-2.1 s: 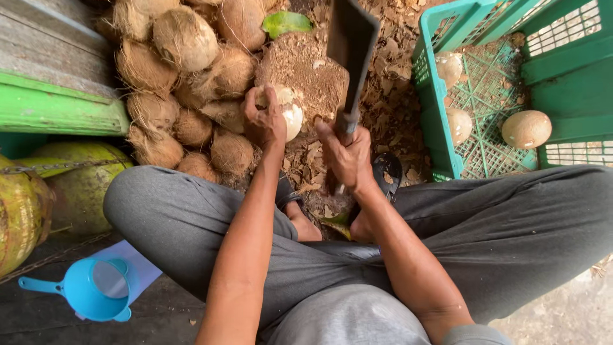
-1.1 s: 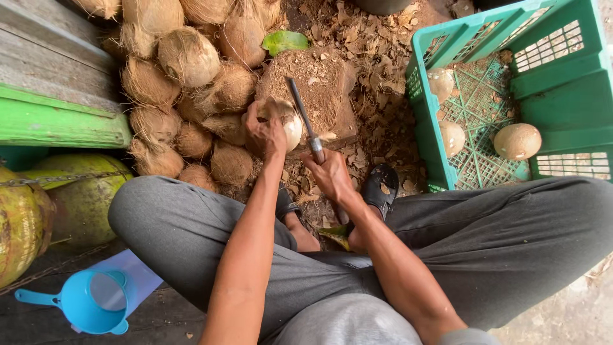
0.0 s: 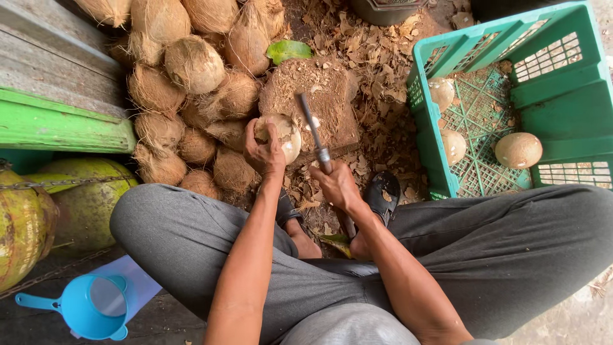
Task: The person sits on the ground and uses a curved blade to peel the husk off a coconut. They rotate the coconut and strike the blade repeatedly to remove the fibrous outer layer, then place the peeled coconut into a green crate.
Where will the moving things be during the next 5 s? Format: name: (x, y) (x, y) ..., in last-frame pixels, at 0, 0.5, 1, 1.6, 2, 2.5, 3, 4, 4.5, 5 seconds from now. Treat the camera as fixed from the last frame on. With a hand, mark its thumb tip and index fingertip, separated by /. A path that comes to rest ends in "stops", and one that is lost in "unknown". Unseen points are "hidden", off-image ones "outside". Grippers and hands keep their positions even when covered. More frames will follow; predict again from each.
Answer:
partly peeled pale coconut: (277, 140) (277, 130) (279, 136) (280, 144) (277, 144) (274, 138) (277, 133) (280, 127) (280, 129) (277, 132)
wooden-handled machete: (321, 149) (314, 147) (322, 146) (327, 146) (318, 159) (334, 140) (319, 144) (334, 129) (314, 143) (318, 150)
left hand: (268, 120)/(255, 114) (279, 117)/(259, 117) (271, 114)/(262, 124) (275, 125)/(259, 125) (271, 124)/(258, 125) (254, 117)/(255, 132) (266, 97)/(267, 116) (262, 100)/(266, 117) (271, 97)/(271, 102) (263, 104)/(264, 112)
right hand: (310, 167)/(323, 180) (308, 170)/(317, 181) (314, 165)/(316, 174) (321, 167)/(332, 178) (310, 173)/(325, 183) (324, 159)/(335, 172) (311, 167)/(320, 179) (314, 154)/(325, 172) (308, 165)/(317, 178) (310, 169)/(318, 180)

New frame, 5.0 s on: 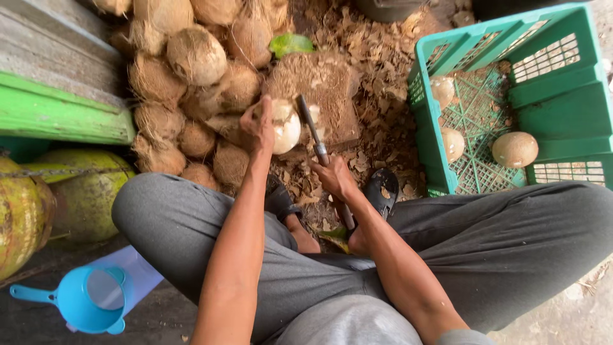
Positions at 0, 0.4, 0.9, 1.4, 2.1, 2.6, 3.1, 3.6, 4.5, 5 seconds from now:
partly peeled pale coconut: (278, 127) (277, 131) (283, 127) (276, 129) (280, 129) (276, 132) (281, 129) (281, 126) (275, 129) (260, 134)
wooden-handled machete: (318, 145) (327, 137) (329, 125) (322, 136) (335, 124) (317, 143) (318, 138) (321, 143) (344, 130) (321, 153)
left hand: (265, 98)/(266, 107) (268, 103)/(260, 108) (277, 119)/(276, 112) (266, 115)/(263, 115) (272, 112)/(266, 105) (271, 112)/(262, 114) (281, 111)/(269, 108) (285, 109)/(270, 108) (280, 118)/(260, 112) (239, 122)/(245, 124)
right hand: (311, 163)/(318, 174) (318, 156)/(321, 162) (315, 150)/(324, 167) (312, 154)/(320, 165) (322, 145)/(319, 152) (311, 164)/(319, 173) (312, 154)/(323, 166) (315, 163)/(324, 161) (337, 149)/(336, 154) (319, 175)/(332, 177)

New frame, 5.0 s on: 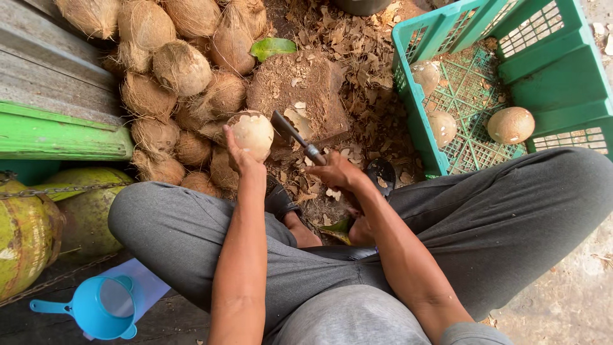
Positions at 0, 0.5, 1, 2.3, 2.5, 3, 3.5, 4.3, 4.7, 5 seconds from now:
partly peeled pale coconut: (249, 137) (272, 132) (276, 127) (281, 120) (278, 132) (281, 126) (278, 129) (279, 130) (278, 130) (275, 122)
wooden-handled machete: (308, 149) (358, 98) (319, 115) (310, 120) (320, 137) (310, 134) (303, 132) (328, 121) (314, 135) (312, 129)
left hand: (226, 127)/(234, 129) (273, 112)/(256, 113) (262, 104)/(260, 103) (267, 98)/(269, 114) (258, 95)/(266, 111) (263, 101)/(266, 106) (269, 107)/(265, 111) (264, 104)/(268, 113) (268, 99)/(267, 107) (268, 105)/(262, 112)
right hand: (309, 170)/(322, 171) (341, 117)/(346, 129) (312, 139)/(314, 147) (308, 141)/(320, 151) (311, 146)/(322, 157) (306, 151)/(315, 164) (300, 152)/(310, 161) (310, 135)/(319, 152) (308, 144)/(312, 156) (306, 157)/(318, 167)

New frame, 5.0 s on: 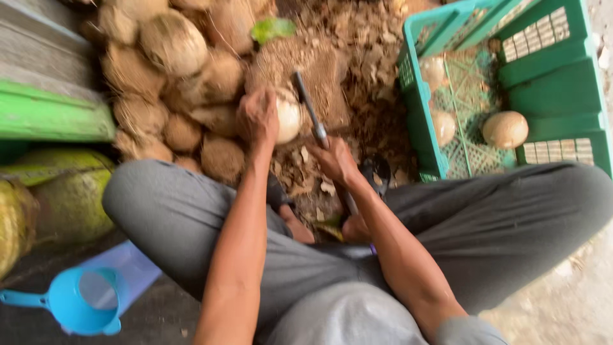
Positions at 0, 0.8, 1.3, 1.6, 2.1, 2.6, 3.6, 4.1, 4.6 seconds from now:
partly peeled pale coconut: (278, 116) (274, 120) (277, 119) (274, 117) (274, 120) (275, 116) (270, 131) (275, 126) (274, 125)
wooden-handled machete: (317, 127) (313, 124) (324, 123) (313, 129) (312, 133) (307, 134) (314, 140) (310, 141) (315, 137)
left hand: (272, 98)/(265, 104) (267, 100)/(256, 108) (265, 94)/(258, 104) (264, 96)/(261, 105) (261, 95)/(263, 113) (260, 93)/(261, 111) (257, 103)/(260, 111) (263, 99)/(260, 109) (258, 105)/(250, 112)
right hand: (310, 155)/(321, 166) (309, 147)/(309, 153) (318, 148)/(326, 160) (312, 154)/(316, 156) (311, 155)/(314, 162) (305, 148)/(307, 153) (308, 157)/(316, 169) stops

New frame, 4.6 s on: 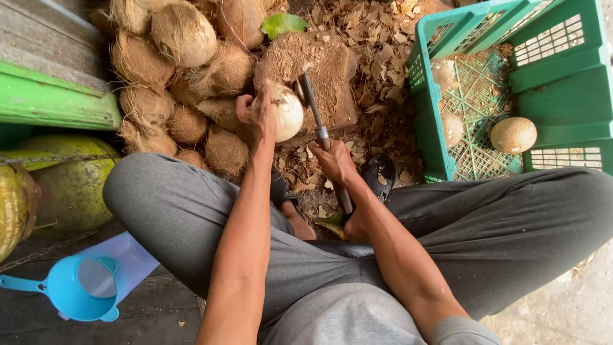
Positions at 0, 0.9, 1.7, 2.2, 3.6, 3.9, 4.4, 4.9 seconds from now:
wooden-handled machete: (320, 127) (349, 101) (346, 108) (315, 122) (321, 127) (323, 108) (306, 132) (321, 116)
left hand: (263, 90)/(255, 98) (274, 78)/(273, 93) (273, 76)/(273, 92) (274, 75)/(271, 88) (257, 86)/(264, 102) (251, 91)/(260, 111) (249, 89)/(260, 107) (259, 100)/(260, 97)
right hand: (312, 148)/(322, 161) (325, 126)/(329, 146) (319, 126)/(326, 147) (308, 146)/(314, 153) (316, 137)/(325, 154) (315, 142)/(317, 146) (303, 147)/(317, 162) (307, 138)/(317, 153)

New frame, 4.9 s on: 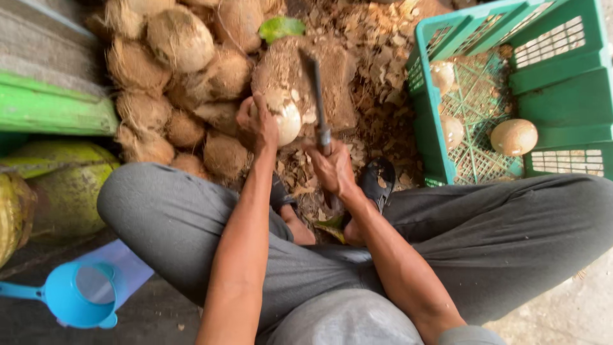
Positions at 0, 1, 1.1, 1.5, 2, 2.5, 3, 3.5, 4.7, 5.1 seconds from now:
partly peeled pale coconut: (277, 118) (273, 125) (275, 135) (276, 127) (272, 121) (275, 119) (276, 121) (270, 132) (277, 123) (280, 122)
wooden-handled machete: (322, 126) (322, 135) (322, 135) (320, 139) (329, 121) (334, 113) (314, 131) (307, 140) (324, 125) (327, 128)
left hand: (259, 107)/(260, 103) (286, 117)/(256, 109) (291, 128)/(269, 109) (268, 107)/(239, 106) (259, 94)/(251, 94) (265, 98)/(266, 101) (270, 98)/(261, 94) (266, 109)/(254, 109) (268, 101)/(265, 105) (268, 97)/(265, 103)
right hand: (307, 147)/(318, 162) (314, 158)/(321, 170) (313, 158)/(323, 172) (312, 161)/(326, 169) (321, 148)/(317, 156) (319, 142)/(322, 154) (306, 152)/(317, 164) (299, 159)/(314, 170) (316, 146)/(321, 159) (318, 148)/(316, 154)

